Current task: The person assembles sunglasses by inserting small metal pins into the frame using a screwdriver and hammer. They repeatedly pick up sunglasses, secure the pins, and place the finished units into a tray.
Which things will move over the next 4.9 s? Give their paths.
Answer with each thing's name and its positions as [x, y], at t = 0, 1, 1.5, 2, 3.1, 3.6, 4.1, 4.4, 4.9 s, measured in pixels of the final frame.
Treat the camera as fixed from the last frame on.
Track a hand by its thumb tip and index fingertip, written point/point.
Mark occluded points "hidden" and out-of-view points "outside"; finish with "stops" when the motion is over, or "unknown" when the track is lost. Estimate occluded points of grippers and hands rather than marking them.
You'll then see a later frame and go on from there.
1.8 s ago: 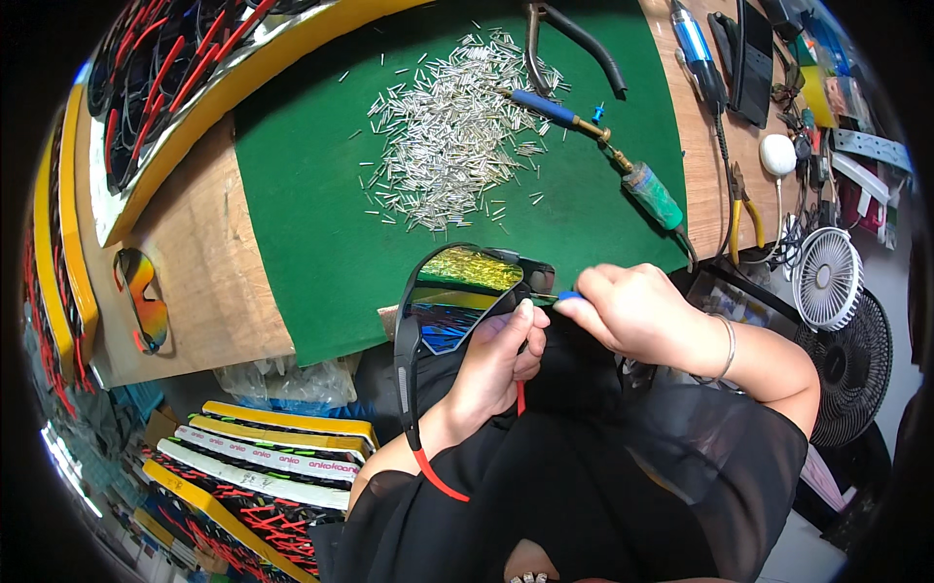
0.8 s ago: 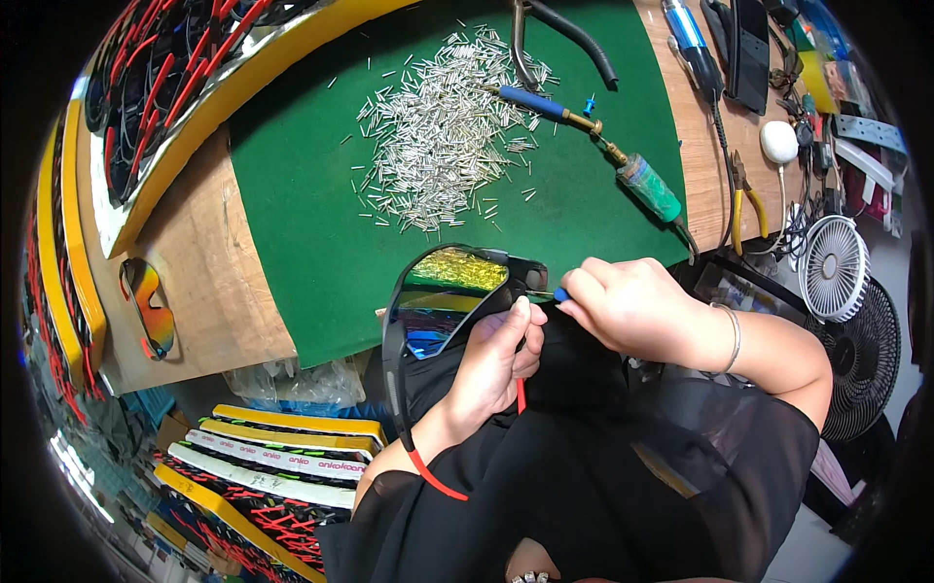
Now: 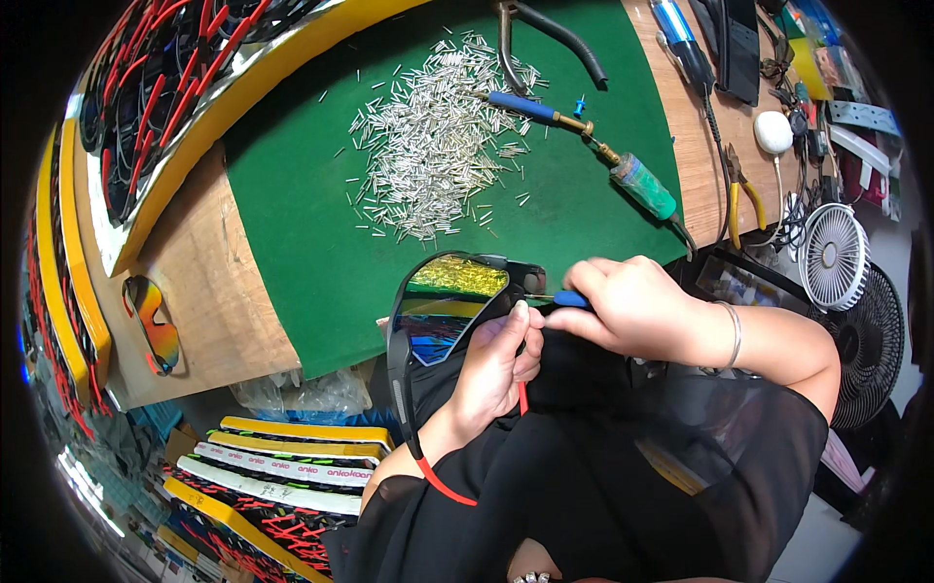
black mirrored sunglasses with red tips: [450, 302] [447, 302] hidden hidden [549, 364] [364, 240] [422, 332] [437, 340] [444, 333]
blue and brass hand screwdriver: [572, 300] [564, 297] [573, 298] [565, 297] [611, 97] [610, 110] stops
yellow-handled cutting pliers: [740, 189] [740, 189] [740, 189] [740, 189] [740, 189] [736, 181] [572, 327] [568, 329] [574, 323]
right hand: [576, 309]/[586, 293] [575, 312]/[591, 288] [566, 314]/[585, 285] [573, 311]/[587, 287] [613, 114]/[613, 86] [727, 201]/[743, 208] [577, 344]/[571, 294] [557, 337]/[551, 299] [562, 333]/[557, 296]

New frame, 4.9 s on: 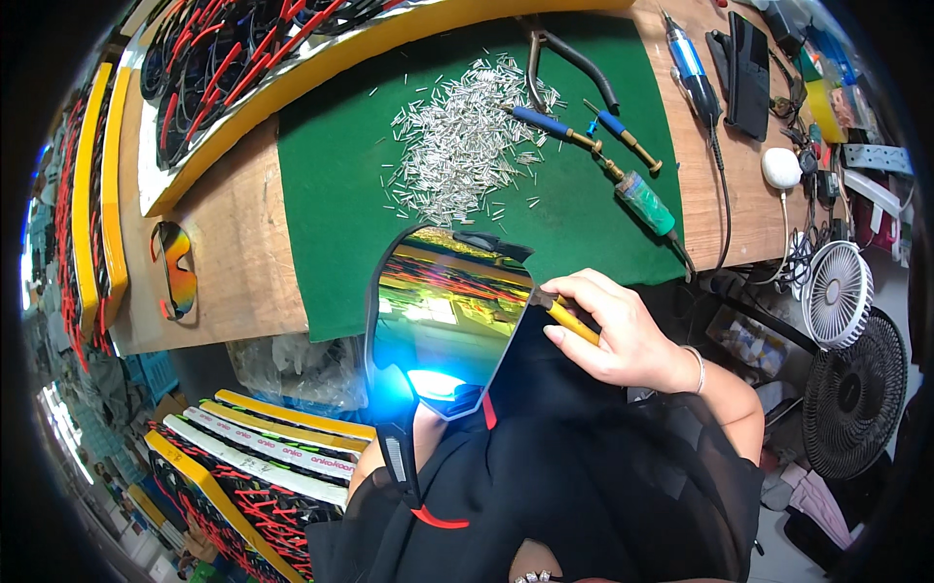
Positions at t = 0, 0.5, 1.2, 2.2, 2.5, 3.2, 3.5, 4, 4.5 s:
black mirrored sunglasses with red tips: [445, 318] [265, 266] [421, 261] [524, 242] [519, 266] [399, 255] [416, 263] [408, 286] [417, 277]
yellow-handled cutting pliers: [565, 316] [594, 314] [741, 208] stops
green corded electric screwdriver: [644, 203] [644, 203] [644, 203] [644, 203] [644, 203] [644, 203] [633, 200] [561, 236] [599, 234]
left hand: [468, 263]/[487, 276] [366, 238]/[388, 244] [504, 268]/[516, 283] [519, 321]/[535, 302] [516, 319]/[534, 300] [492, 309]/[515, 330] [496, 311]/[519, 327] [473, 290]/[499, 306] [486, 290]/[509, 304]
right hand: [555, 329]/[553, 293] [587, 335]/[589, 299] [730, 216]/[756, 188] [531, 257]/[522, 241] [534, 264]/[524, 247] [630, 222]/[644, 176] [632, 220]/[643, 184] [541, 254]/[531, 210] [579, 254]/[560, 211]

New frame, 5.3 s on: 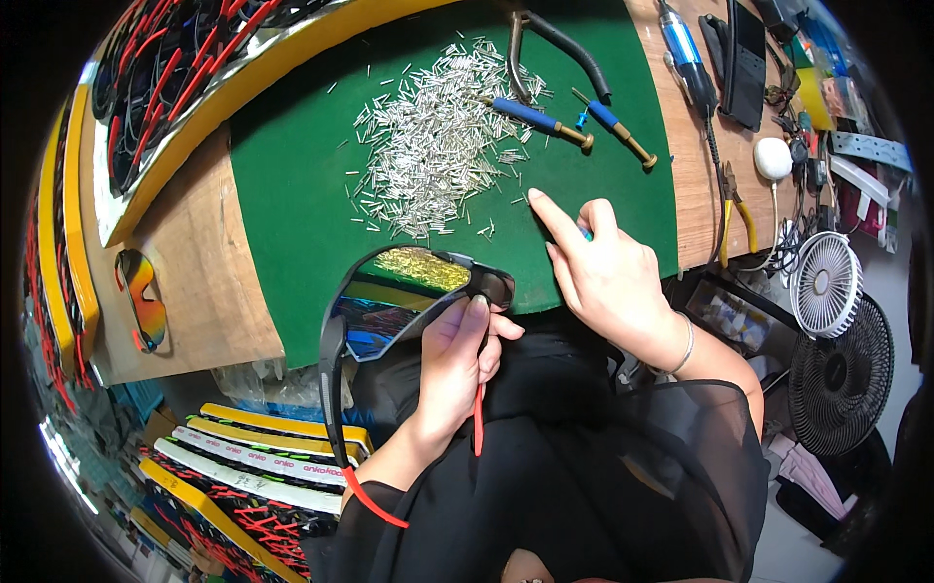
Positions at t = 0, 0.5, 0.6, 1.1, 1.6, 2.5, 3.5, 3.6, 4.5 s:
black mirrored sunglasses with red tips: [401, 294] [399, 295] [400, 295] [397, 296] [401, 300] [423, 293] [440, 291] [437, 291] [342, 256]
green corded electric screwdriver: [587, 236] [587, 236] [587, 236] [585, 236] [575, 229] [570, 320] [554, 322] [553, 322] [627, 234]
left hand: [473, 297]/[500, 307] [474, 298]/[498, 309] [475, 297]/[499, 308] [475, 297]/[500, 308] [477, 295]/[501, 306] [476, 289]/[501, 316] [477, 292]/[501, 298] [478, 292]/[502, 298] [448, 280]/[483, 284]
right hand: [562, 249]/[550, 206] [561, 251]/[546, 207] [561, 250]/[546, 207] [562, 250]/[546, 205] [558, 242]/[533, 196] [559, 323]/[526, 301] [535, 317]/[549, 308] [539, 317]/[546, 307] [618, 238]/[605, 196]

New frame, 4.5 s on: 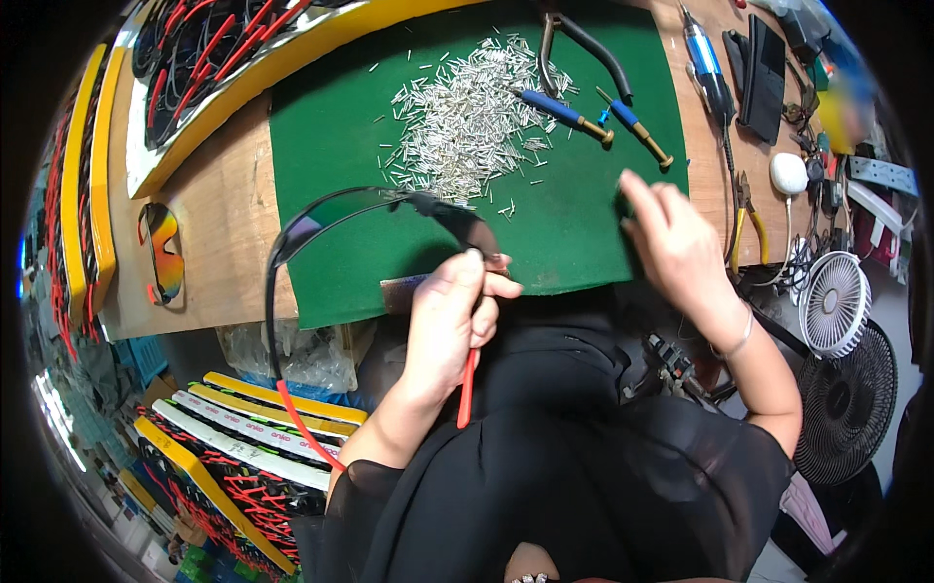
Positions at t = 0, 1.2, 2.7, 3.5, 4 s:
black mirrored sunglasses with red tips: [372, 207] [468, 234] [229, 227] stops
black mirrored sunglasses with red tips: hidden hidden [556, 325] [524, 341] [529, 353]
green corded electric screwdriver: [639, 226] [660, 206] stops
left hand: [467, 252]/[500, 261] [455, 241]/[420, 185] [474, 319]/[499, 299] [539, 275]/[555, 255] [550, 295]/[563, 262]
right hand: [632, 232]/[621, 188] [476, 283]/[489, 289] [629, 259]/[602, 271] [599, 290]/[596, 222] [548, 227]/[558, 210]

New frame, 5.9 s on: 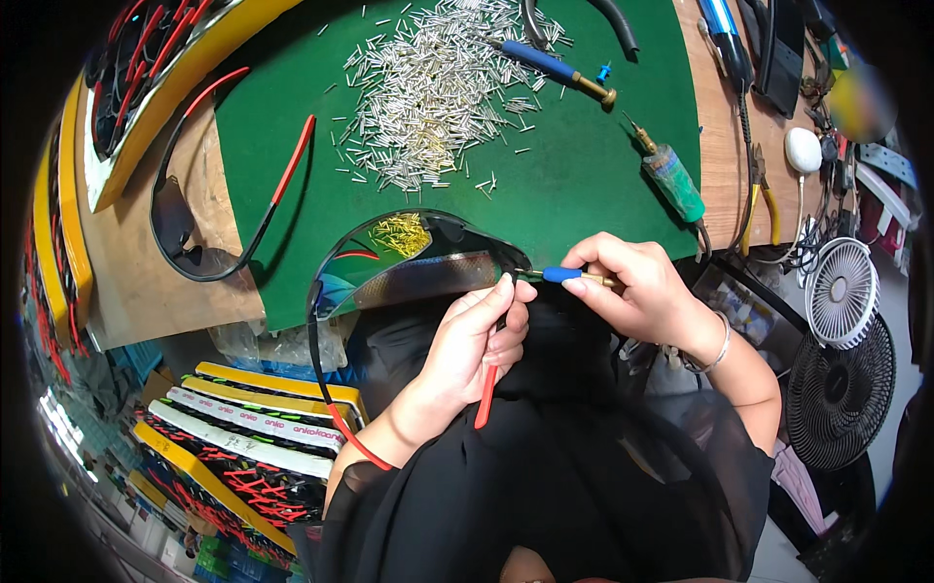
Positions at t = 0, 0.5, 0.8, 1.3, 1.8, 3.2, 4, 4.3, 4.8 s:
black mirrored sunglasses with red tips: [409, 262] [425, 257] [452, 281] [421, 283] [451, 296] [470, 220] [424, 255] [424, 251] [417, 292]
blue and brass hand screwdriver: [572, 275] [556, 278] [557, 273] [547, 278] [563, 274] hidden [568, 276] [559, 277] [548, 282]
left hand: [498, 274]/[525, 291] [507, 275]/[536, 293] [507, 277]/[541, 298] [510, 279]/[538, 305] [519, 281]/[533, 315] [517, 279]/[540, 270] [502, 278]/[528, 300] stops
right hand: [571, 288]/[577, 271] [576, 283]/[579, 280] [558, 285]/[571, 273] [564, 295]/[570, 282] [554, 285]/[560, 280] [508, 236]/[502, 214] [567, 285]/[557, 267] [558, 284]/[555, 271] [570, 299]/[581, 294]

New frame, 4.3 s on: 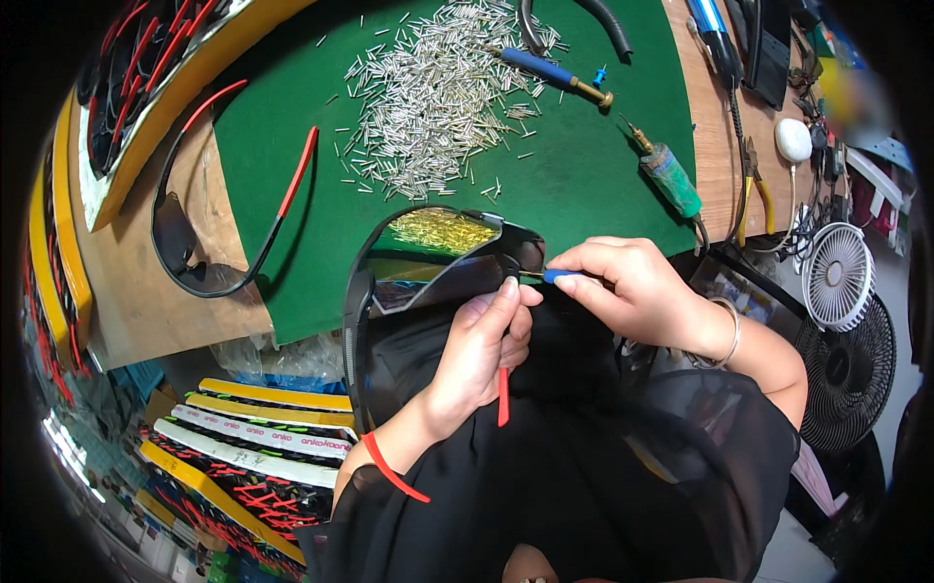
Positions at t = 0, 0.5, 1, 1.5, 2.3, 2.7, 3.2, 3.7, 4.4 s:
black mirrored sunglasses with red tips: [430, 258] [425, 299] [436, 298] [488, 289] [433, 270] [438, 265] [438, 261] [438, 258] [453, 258]
blue and brass hand screwdriver: [565, 277] [555, 283] [559, 276] [585, 277] [563, 281] [547, 275] [569, 278] stops
left hand: [507, 280]/[533, 301] [510, 278]/[534, 304] [512, 276]/[534, 303] [513, 288]/[522, 270] [488, 259]/[504, 279] [489, 257]/[508, 275] unknown
right hand: [565, 284]/[560, 272] [576, 298]/[587, 293] [560, 291]/[586, 280] [581, 288]/[583, 269] [560, 292]/[566, 272] [556, 284]/[567, 271] [557, 287]/[575, 262] [561, 294]/[572, 263] [558, 287]/[578, 274]

